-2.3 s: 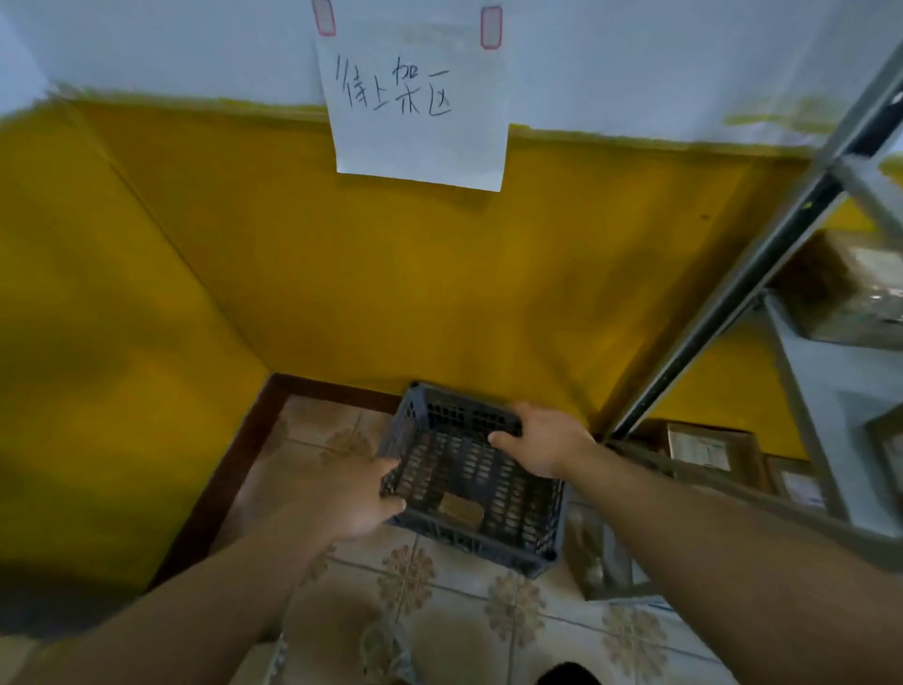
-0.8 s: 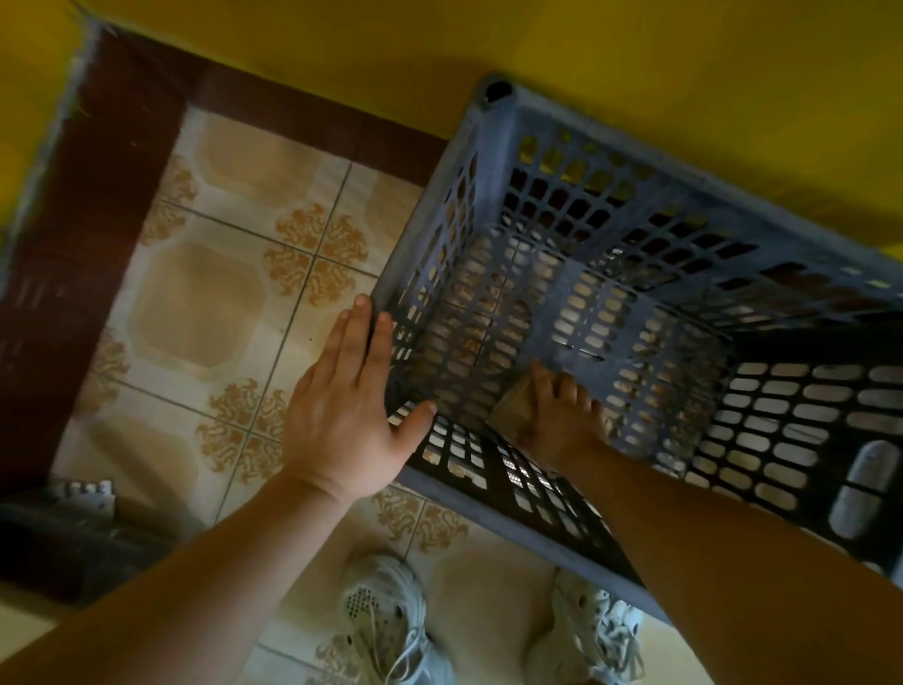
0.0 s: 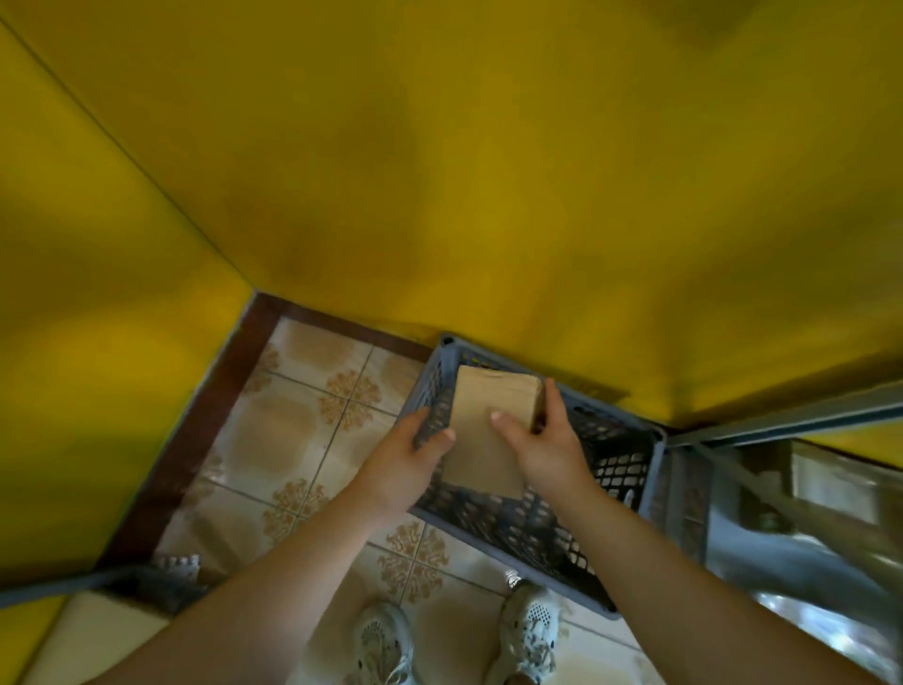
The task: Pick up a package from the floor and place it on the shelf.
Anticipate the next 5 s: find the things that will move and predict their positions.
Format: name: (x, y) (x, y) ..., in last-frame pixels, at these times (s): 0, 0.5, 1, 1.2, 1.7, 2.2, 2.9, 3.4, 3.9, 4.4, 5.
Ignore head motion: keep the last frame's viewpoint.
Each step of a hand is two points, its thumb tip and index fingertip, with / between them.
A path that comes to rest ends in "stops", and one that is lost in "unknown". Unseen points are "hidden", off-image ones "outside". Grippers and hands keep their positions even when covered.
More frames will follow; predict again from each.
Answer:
small cardboard parcel marked 1-6: (491, 429) (622, 503) hidden hidden hidden hidden hidden hidden hidden hidden outside
left hand: (457, 424)/(456, 412) (569, 575)/(487, 384) unknown
right hand: (492, 407)/(552, 373) (720, 416)/(782, 342) unknown

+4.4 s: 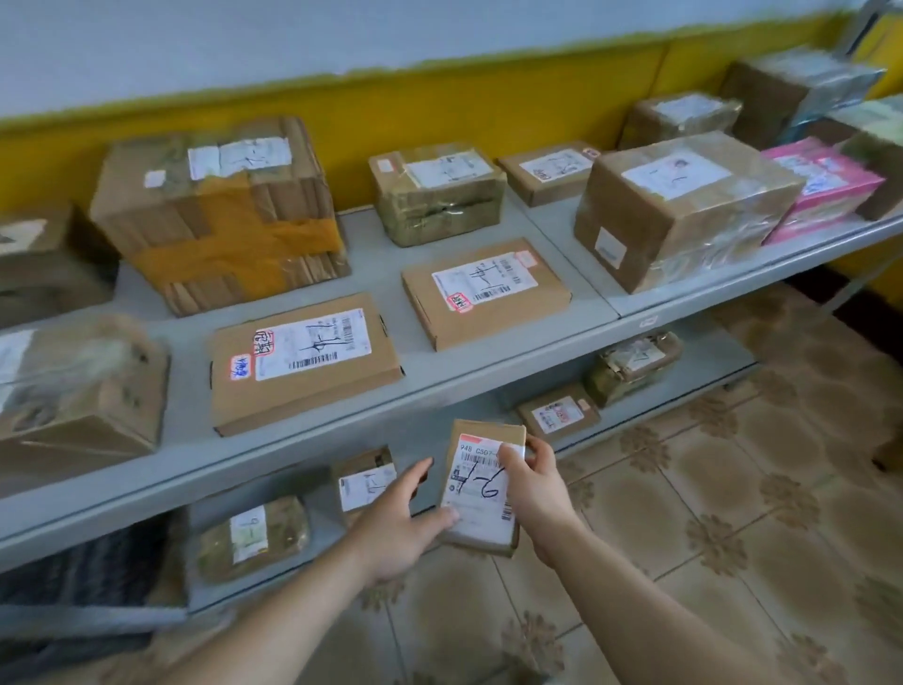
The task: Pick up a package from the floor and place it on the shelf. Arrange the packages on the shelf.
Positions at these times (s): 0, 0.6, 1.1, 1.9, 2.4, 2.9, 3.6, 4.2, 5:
small cardboard parcel marked 1-6: (484, 484) (456, 457) (444, 444) (449, 449) stops
clear-taped cardboard box marked 1-4: (73, 398) (73, 398) (73, 398) (73, 398) (73, 398) (73, 398) (73, 398) (73, 398) (31, 411)
left hand: (456, 502)/(428, 449) (417, 466)/(397, 440) (410, 462)/(392, 435) (402, 461)/(391, 434) (413, 476)/(398, 445) (378, 615)/(357, 519) unknown
right hand: (505, 450)/(515, 439) (464, 444)/(478, 435) (453, 438)/(470, 431) (437, 451)/(444, 426) (446, 455)/(458, 425) (454, 507)/(475, 439) unknown

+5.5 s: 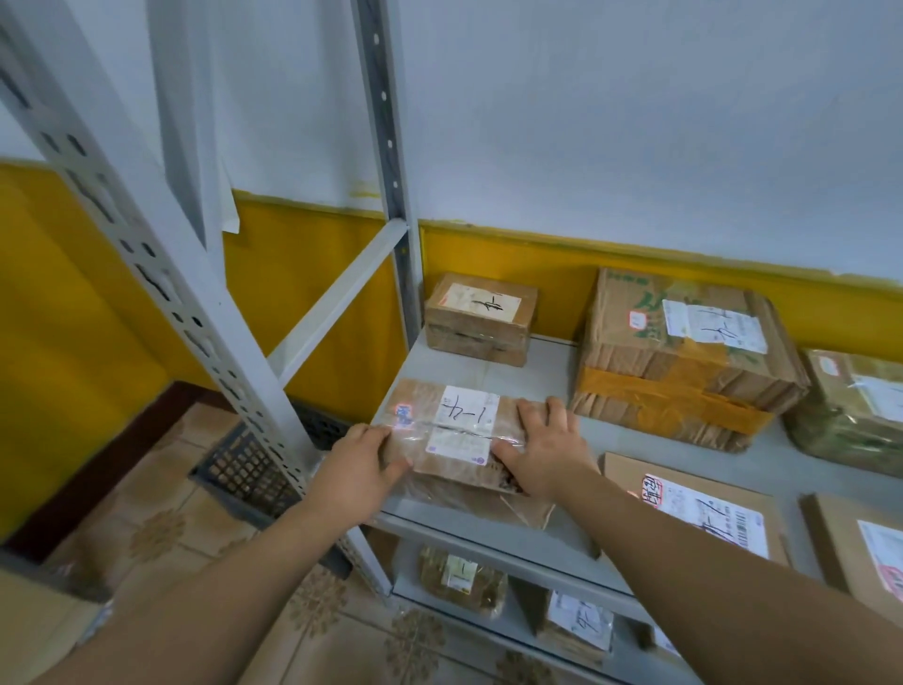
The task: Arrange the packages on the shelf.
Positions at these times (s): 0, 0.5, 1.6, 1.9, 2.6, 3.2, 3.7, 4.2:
left hand: (409, 452)/(389, 428) (449, 417)/(435, 377) (459, 412)/(437, 369) (460, 412)/(438, 368) (577, 372)/(550, 329) (626, 342)/(598, 308) (593, 461)/(576, 402) (577, 457)/(563, 405)
right hand: (493, 438)/(521, 395) (501, 394)/(529, 363) (487, 331)/(474, 302) (486, 335)/(481, 297) (707, 339)/(734, 315) (707, 365)/(735, 328) (692, 505)/(720, 454) (687, 516)/(716, 472)

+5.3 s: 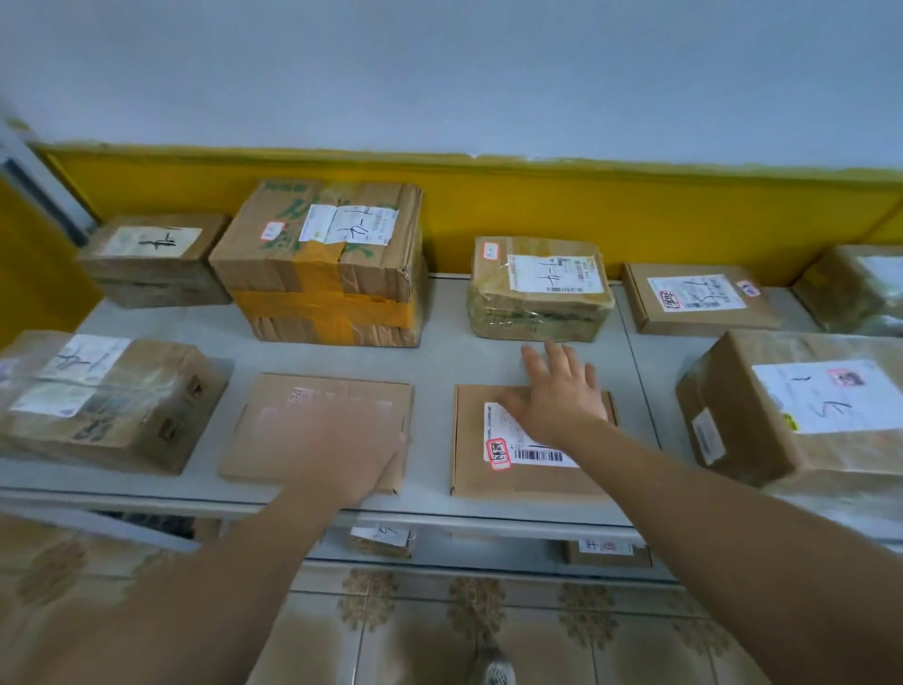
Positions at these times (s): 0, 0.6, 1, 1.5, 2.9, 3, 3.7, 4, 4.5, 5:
large clear-taped cardboard box marked 1-5: (804, 417) (804, 417) (804, 417) (804, 417) (758, 420) (763, 422) (842, 428) stops
left hand: (400, 425)/(369, 382) (401, 425)/(367, 381) (401, 423)/(370, 380) (554, 378)/(534, 312) (820, 431)/(749, 372) (834, 395)/(760, 340) (865, 356)/(763, 324) (851, 356)/(765, 325) (902, 353)/(827, 323) outside/(826, 327)
right hand: (499, 384)/(527, 336) (501, 306)/(520, 269) (522, 300)/(553, 262) (718, 338)/(770, 294) (878, 389)/(876, 355) (873, 347)/(869, 315) (743, 322)/(730, 292) (764, 313)/(753, 280) outside (884, 301)/(873, 266)

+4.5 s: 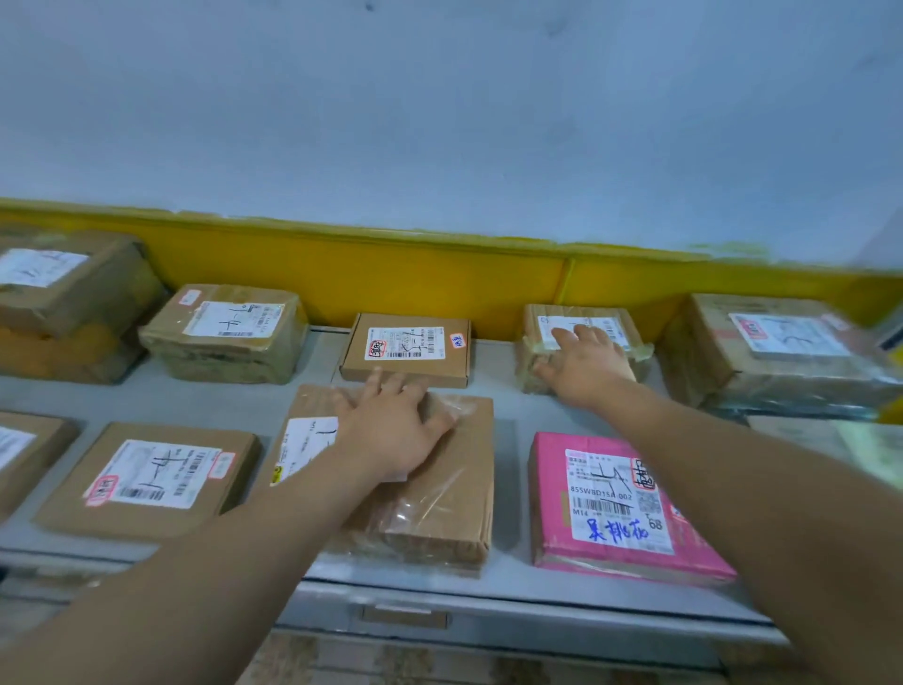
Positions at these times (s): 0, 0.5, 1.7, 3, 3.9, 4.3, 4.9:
left hand: (452, 404)/(430, 375) (472, 403)/(440, 378) (554, 494)/(515, 416) (709, 495)/(649, 439) (688, 485)/(636, 429) (752, 555)/(690, 464) outside
right hand: (539, 358)/(556, 328) (545, 357)/(550, 324) (662, 467)/(687, 410) (835, 475)/(844, 426) (791, 364)/(788, 328) (874, 459)/(869, 399) outside

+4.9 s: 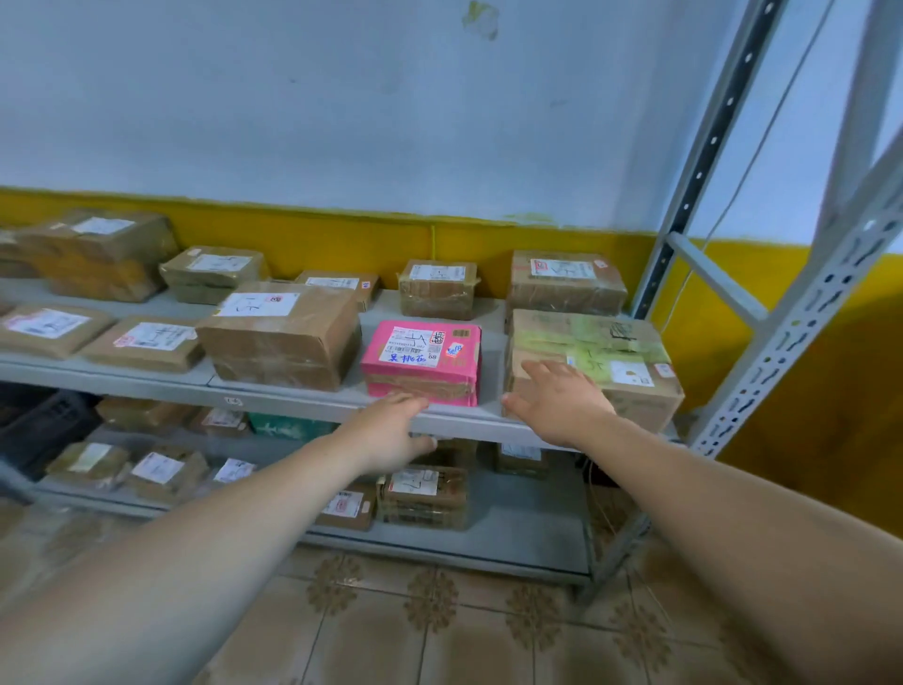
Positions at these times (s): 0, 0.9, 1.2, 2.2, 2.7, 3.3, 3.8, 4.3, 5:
left hand: (438, 437)/(431, 393) (382, 518)/(381, 492) (383, 514)/(377, 500) (408, 491)/(395, 472) (422, 487)/(416, 466) (448, 486)/(438, 464) (449, 485)/(440, 463) (448, 486)/(439, 463) (367, 471)/(359, 467)
right hand: (503, 391)/(526, 361) (456, 488)/(478, 467) (431, 492)/(443, 476) (447, 489)/(460, 470) (448, 488)/(462, 471) (491, 462)/(506, 455) (499, 452)/(513, 441) (452, 445)/(460, 424) (398, 473)/(408, 453)

